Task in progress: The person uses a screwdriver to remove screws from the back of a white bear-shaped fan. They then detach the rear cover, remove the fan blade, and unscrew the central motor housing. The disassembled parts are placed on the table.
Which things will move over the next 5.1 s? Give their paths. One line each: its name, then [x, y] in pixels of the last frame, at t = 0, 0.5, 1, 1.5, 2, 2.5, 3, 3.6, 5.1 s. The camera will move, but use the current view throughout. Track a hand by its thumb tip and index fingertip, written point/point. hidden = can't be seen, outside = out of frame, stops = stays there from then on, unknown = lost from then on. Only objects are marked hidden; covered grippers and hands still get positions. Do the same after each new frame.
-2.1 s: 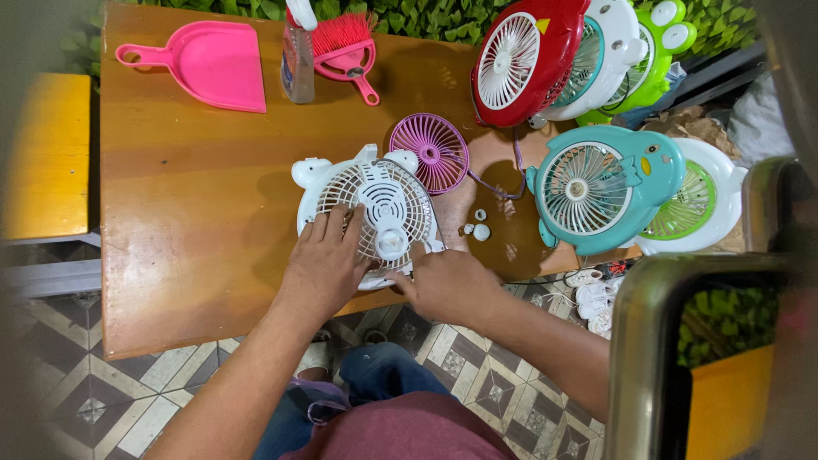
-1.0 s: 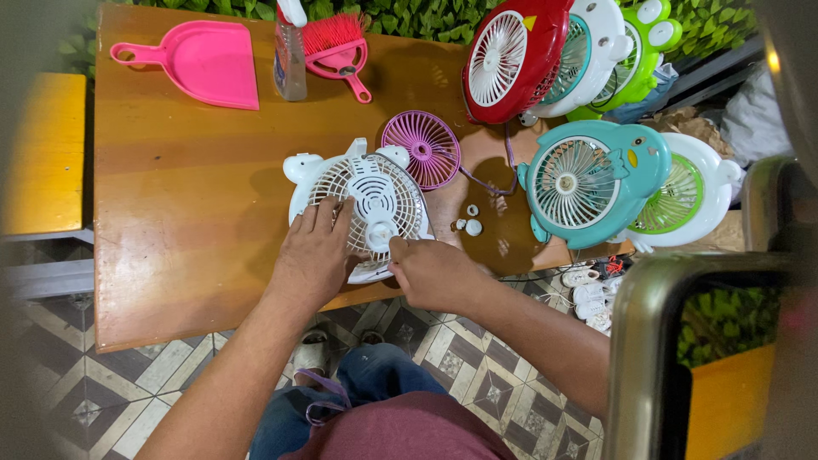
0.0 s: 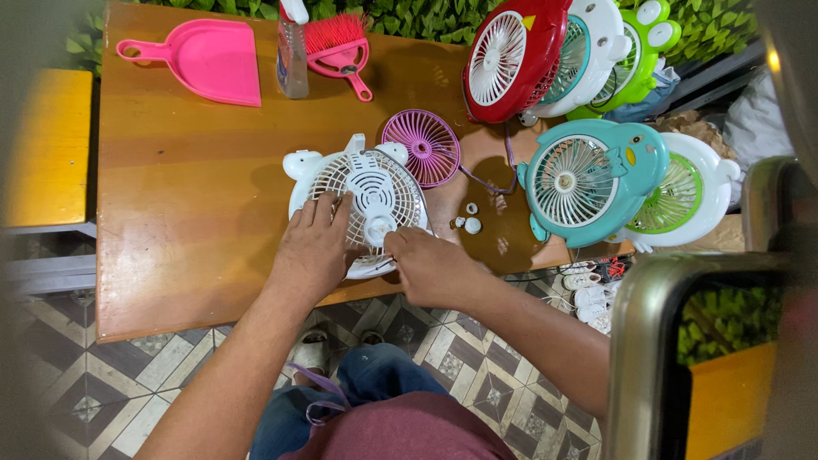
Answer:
right hand: [400, 266]/[395, 250] [397, 267]/[399, 250] [388, 267]/[411, 249] [380, 266]/[410, 254] [391, 269]/[406, 247] [390, 264]/[391, 257] [395, 261]/[408, 247] [391, 270]/[410, 254] [391, 268]/[390, 261]

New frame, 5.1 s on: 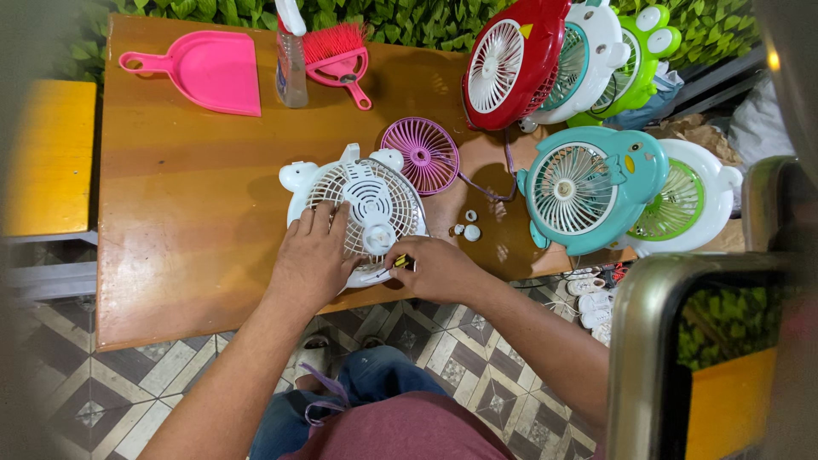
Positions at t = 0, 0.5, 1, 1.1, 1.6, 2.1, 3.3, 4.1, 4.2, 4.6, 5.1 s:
white bear-shaped fan: [357, 217] [363, 222] [356, 222] [355, 222] [345, 221] [350, 220] [351, 216] [349, 218] [349, 218] [346, 222] [340, 227]
yellow and black screwdriver: [400, 261] [461, 254] [437, 240] [436, 236] [447, 252] [475, 316] [507, 314] [558, 305] [557, 289] [552, 203] [542, 18]
grey power cord with white plug: hidden [446, 276] [442, 278] [443, 277] [431, 237] [448, 274] [466, 273] [494, 258] [500, 255] [469, 188] [402, 47]
left hand: [358, 263]/[341, 204] [368, 234]/[341, 186] [349, 229]/[317, 183] [349, 233]/[316, 186] [346, 236]/[304, 186] [349, 235]/[311, 183] [351, 231]/[308, 182] [349, 232]/[306, 185] [349, 233]/[307, 186] [347, 239]/[304, 190] [340, 244]/[290, 195]
right hand: [390, 274]/[389, 267] [450, 257]/[461, 250] [425, 245]/[425, 248] [425, 240]/[428, 244] [433, 259]/[445, 263] [469, 316]/[476, 313] [499, 304]/[502, 313] [551, 297]/[547, 300] [570, 293]/[566, 297] [679, 197]/[669, 202] outside

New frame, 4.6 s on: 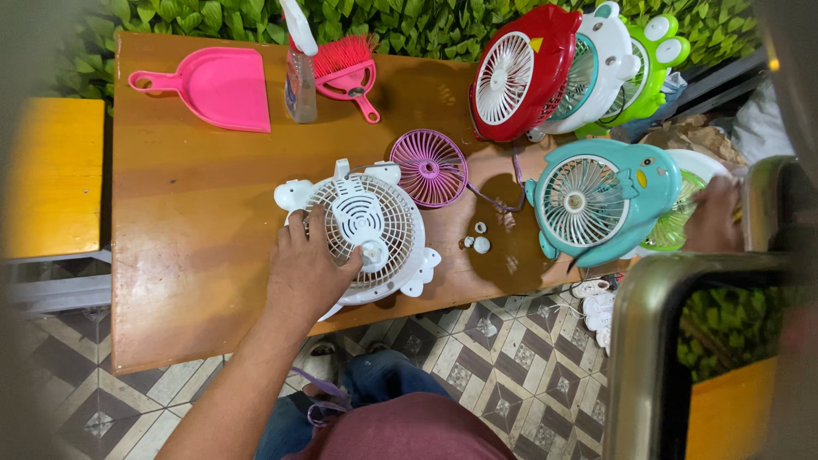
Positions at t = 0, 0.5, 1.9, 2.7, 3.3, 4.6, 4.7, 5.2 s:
yellow and black screwdriver: [561, 216] [556, 36] [473, 227] [440, 283] [421, 293] [404, 294] [405, 294] [398, 300]
grey power cord with white plug: [478, 202] [416, 65] [412, 141] stops
left hand: [358, 254]/[315, 205] [350, 259]/[301, 211] [351, 272]/[299, 218] [365, 278]/[313, 232] [371, 285]/[321, 237] stops
right hand: [689, 214]/[678, 217] outside/[587, 4] [485, 209]/[469, 226] [435, 279]/[432, 282] [412, 294]/[417, 290] [403, 300]/[420, 288] [403, 302]/[418, 288] [402, 307]/[419, 292]

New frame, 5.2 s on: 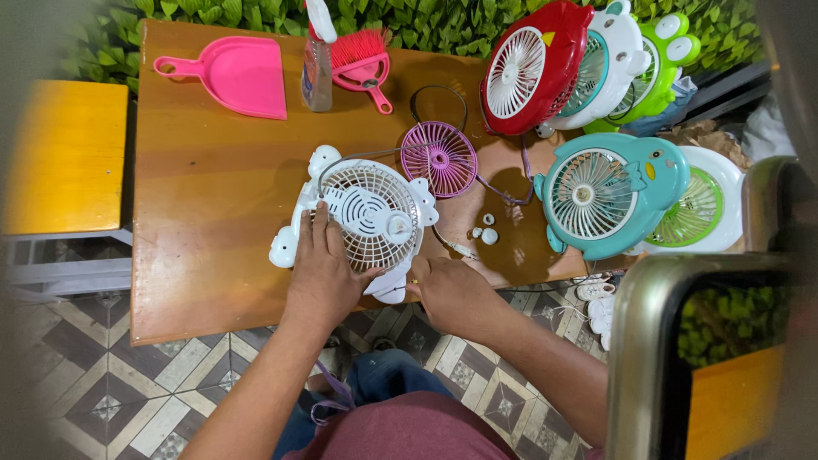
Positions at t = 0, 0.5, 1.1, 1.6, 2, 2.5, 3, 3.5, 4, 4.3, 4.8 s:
right hand: [411, 292]/[427, 278] [413, 296]/[429, 286] [415, 296]/[447, 303] [418, 299]/[431, 298] [413, 291]/[438, 291] [421, 293]/[424, 289] [412, 286]/[430, 281] [422, 285]/[425, 277] [417, 285]/[417, 274] stops

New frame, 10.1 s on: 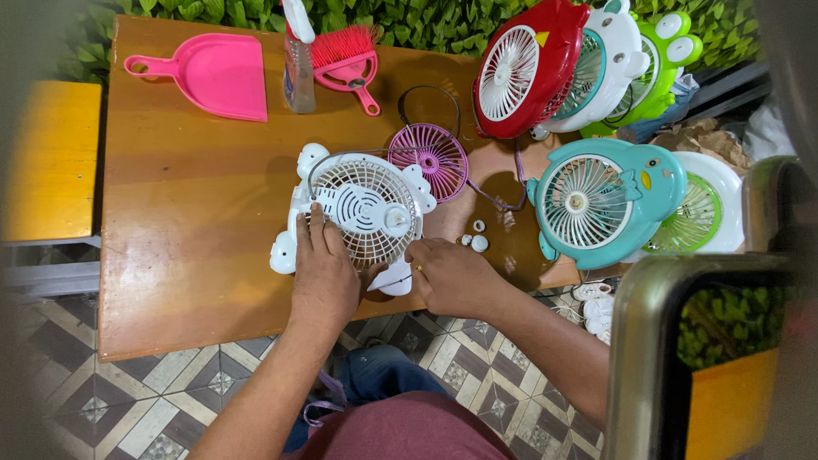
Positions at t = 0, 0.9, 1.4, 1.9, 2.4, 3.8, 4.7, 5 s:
yellow and black screwdriver: [415, 271] [461, 253] [476, 261] [461, 252] [467, 259] [467, 259] [450, 268] [446, 265]
left hand: [383, 269]/[329, 221] [384, 273]/[331, 221] [389, 271]/[335, 224] [351, 244]/[304, 217] [327, 220]/[293, 210] [357, 285]/[347, 289] [389, 281]/[387, 286] [394, 278]/[393, 289]
right hand: [412, 270]/[415, 258] [451, 257]/[453, 250] [469, 258]/[476, 259] [449, 242]/[454, 227] [392, 233]/[417, 201] [483, 256]/[489, 250] [455, 273]/[455, 263] [447, 270]/[449, 258]

